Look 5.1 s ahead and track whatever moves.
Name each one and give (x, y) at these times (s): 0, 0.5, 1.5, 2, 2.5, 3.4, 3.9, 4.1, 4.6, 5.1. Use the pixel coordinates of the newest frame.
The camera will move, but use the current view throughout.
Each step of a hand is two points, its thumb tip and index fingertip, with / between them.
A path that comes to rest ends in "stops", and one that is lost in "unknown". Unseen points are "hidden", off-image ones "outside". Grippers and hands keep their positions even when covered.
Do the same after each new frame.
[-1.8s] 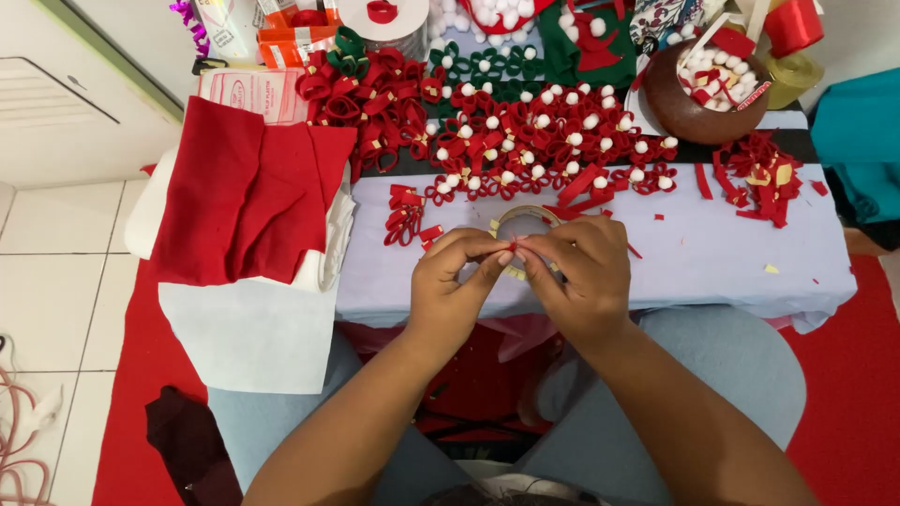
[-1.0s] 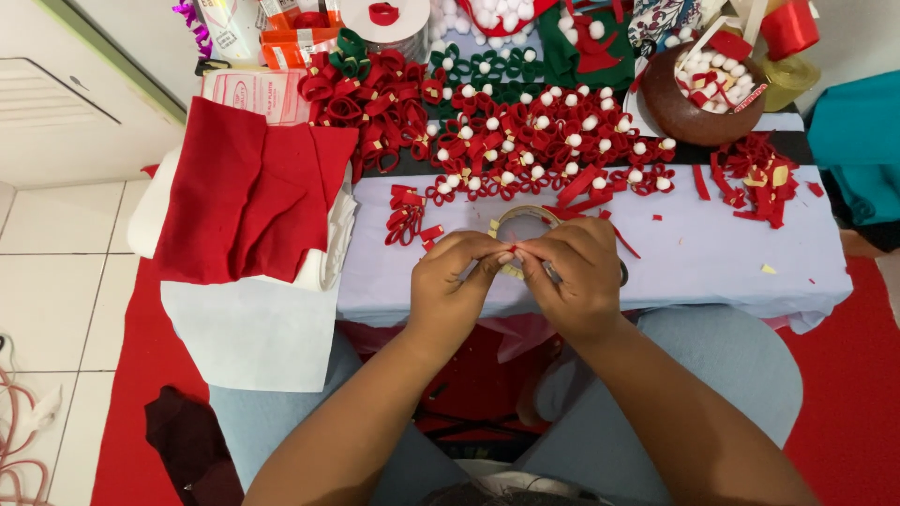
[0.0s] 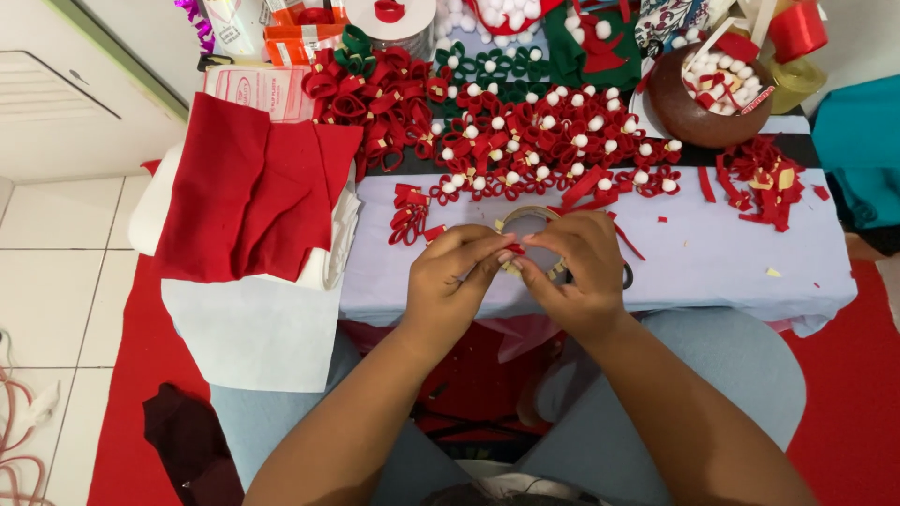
red felt strip: (515, 249) (516, 246) (516, 249) (517, 248) (509, 244) (417, 198) hidden hidden hidden hidden
red felt strip: (629, 245) (629, 245) (629, 245) (629, 245) (629, 245) (629, 245) (620, 231) (580, 275) (535, 271) (525, 255)
left hand: (507, 251)/(511, 237) (509, 253)/(513, 234) (512, 260)/(512, 234) (511, 252)/(514, 239) (501, 245)/(506, 235) (403, 204)/(415, 184) (447, 225)/(466, 212) (487, 246)/(501, 240) (526, 277)/(532, 273) (516, 264)/(515, 253)
right hand: (517, 248)/(526, 239) (514, 249)/(525, 240) (525, 247)/(530, 247) (525, 244)/(524, 240) (521, 242)/(519, 231) (639, 223)/(630, 229) (608, 218)/(604, 212) (585, 251)/(581, 246) (531, 262)/(527, 256) (525, 254)/(519, 253)

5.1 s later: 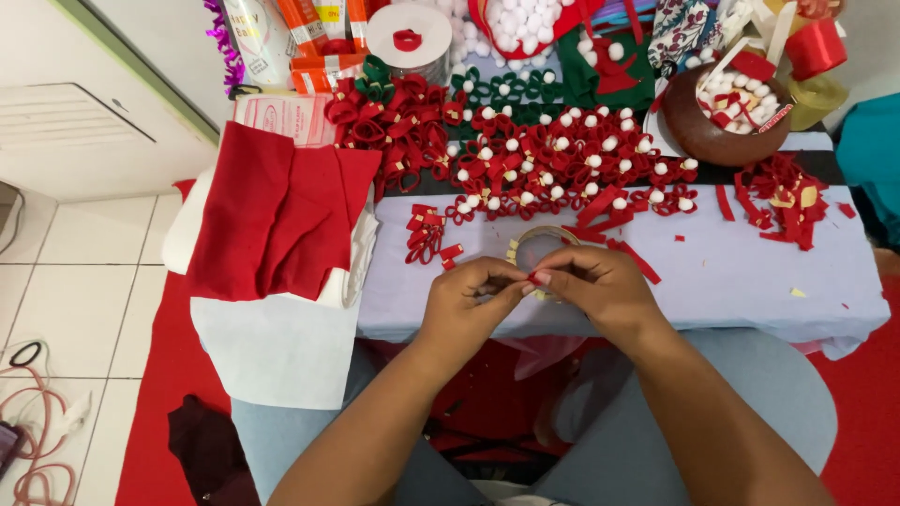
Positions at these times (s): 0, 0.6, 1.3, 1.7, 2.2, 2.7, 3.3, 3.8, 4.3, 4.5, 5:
red felt strip: (534, 278) (532, 276) (532, 277) (506, 258) (505, 256) (507, 260) (518, 271) (519, 273) (522, 272) (523, 273) (528, 267)
left hand: (528, 284)/(527, 273) (525, 280)/(524, 262) (528, 285)/(522, 256) (507, 265)/(503, 238) (506, 261)/(499, 233) (510, 266)/(497, 227) (524, 277)/(520, 239) (526, 280)/(524, 242) (528, 278)/(525, 244) (529, 278)/(530, 247) (527, 270)/(531, 258)
right hand: (537, 273)/(531, 272) (542, 279)/(531, 264) (543, 274)/(533, 272) (610, 245)/(605, 244) (586, 261)/(588, 269) (562, 258)/(557, 252) (535, 270)/(534, 271) (538, 268)/(537, 272) (540, 268)/(538, 267) stops

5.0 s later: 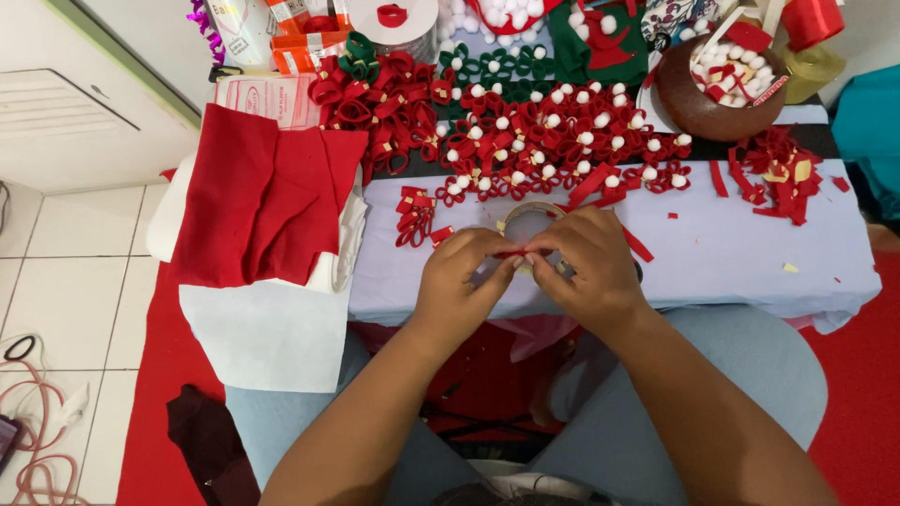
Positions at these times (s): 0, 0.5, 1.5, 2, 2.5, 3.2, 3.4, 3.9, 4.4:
right hand: (531, 249)/(527, 247) (528, 243)/(539, 246) (526, 242)/(523, 240) (526, 243)/(524, 242) (526, 241)/(524, 243) (527, 251)/(527, 239) (524, 246)/(521, 243) (526, 244)/(525, 229) (527, 244)/(525, 245)

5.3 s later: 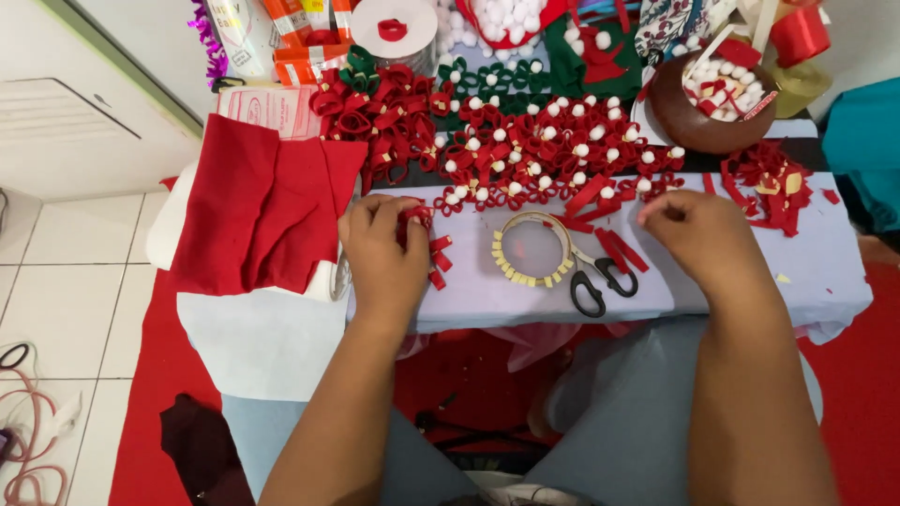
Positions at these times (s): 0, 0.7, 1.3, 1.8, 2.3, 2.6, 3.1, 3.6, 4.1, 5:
red felt strip: (629, 252) (623, 226) (537, 277) (531, 284) (518, 254) (508, 249) (517, 255) (532, 286) (525, 267) (525, 254)
left hand: (410, 220)/(415, 203) (443, 237)/(464, 224) (513, 283)/(538, 285) (523, 283)/(539, 286) (513, 278)/(523, 266) (513, 269)/(513, 264) (522, 276)/(522, 271) (539, 294)/(544, 293) (531, 286)/(534, 283) (527, 270)/(528, 267)
right hand: (652, 216)/(638, 224) (620, 223)/(624, 221) (543, 255)/(545, 249) (535, 257)/(526, 246) (627, 199)/(632, 207) (601, 223)/(600, 204) (531, 255)/(524, 248) (540, 276)/(530, 265) (557, 233)/(561, 228) (535, 251)/(532, 249)

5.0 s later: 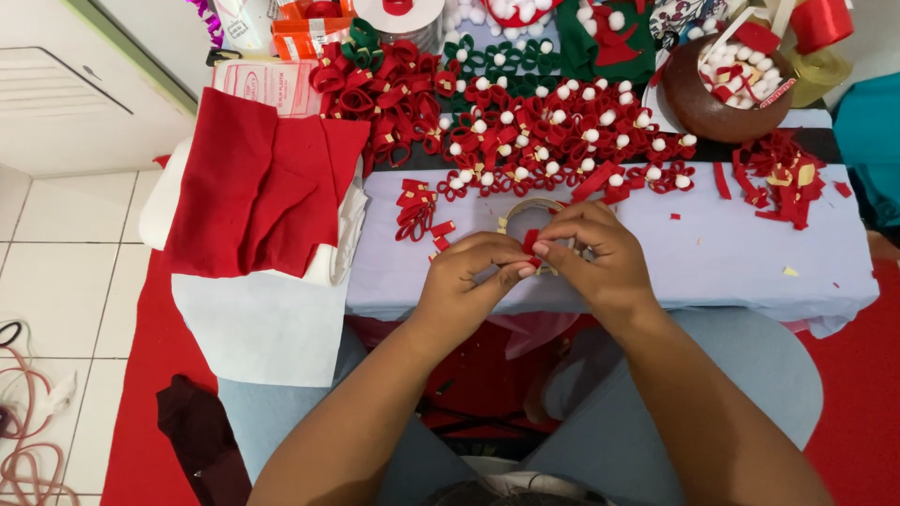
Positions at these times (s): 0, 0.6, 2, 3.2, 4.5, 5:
red felt strip: (532, 246) (527, 245) (504, 239) (512, 252) (521, 263) (522, 263)
left hand: (531, 262)/(532, 259) (526, 252)/(521, 247) (508, 246)/(504, 236) (514, 252)/(496, 219) (523, 267)/(514, 232) (523, 270)/(510, 246)
right hand: (539, 243)/(536, 240) (535, 244)/(534, 245) (593, 231)/(590, 243) (535, 265)/(528, 268) (539, 257)/(535, 260) (539, 251)/(544, 257)

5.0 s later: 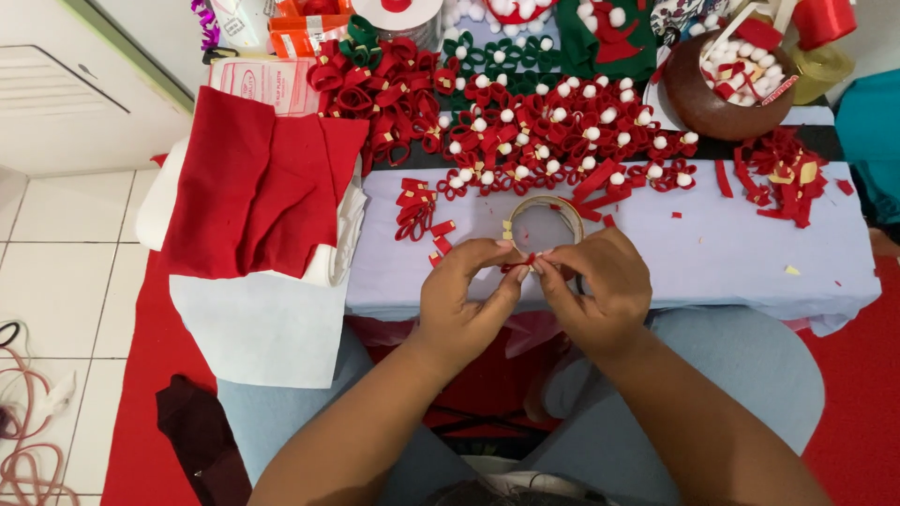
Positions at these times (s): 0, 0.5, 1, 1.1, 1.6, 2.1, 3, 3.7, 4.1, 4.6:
left hand: (522, 270)/(508, 246) (516, 265)/(499, 239) (517, 255)/(481, 215) (519, 257)/(482, 218) (523, 264)/(499, 236) (520, 264)/(504, 244) (517, 264)/(517, 238) (518, 257)/(517, 236) (516, 260)/(519, 254) (512, 267)/(515, 262)
right hand: (537, 251)/(543, 257) (539, 256)/(551, 254) (538, 254)/(544, 252) (538, 258)/(546, 257) (536, 254)/(534, 253) (533, 253)/(537, 250) (533, 254)/(543, 247) (527, 250)/(531, 247) (528, 258)/(528, 256) (522, 263)/(522, 262)

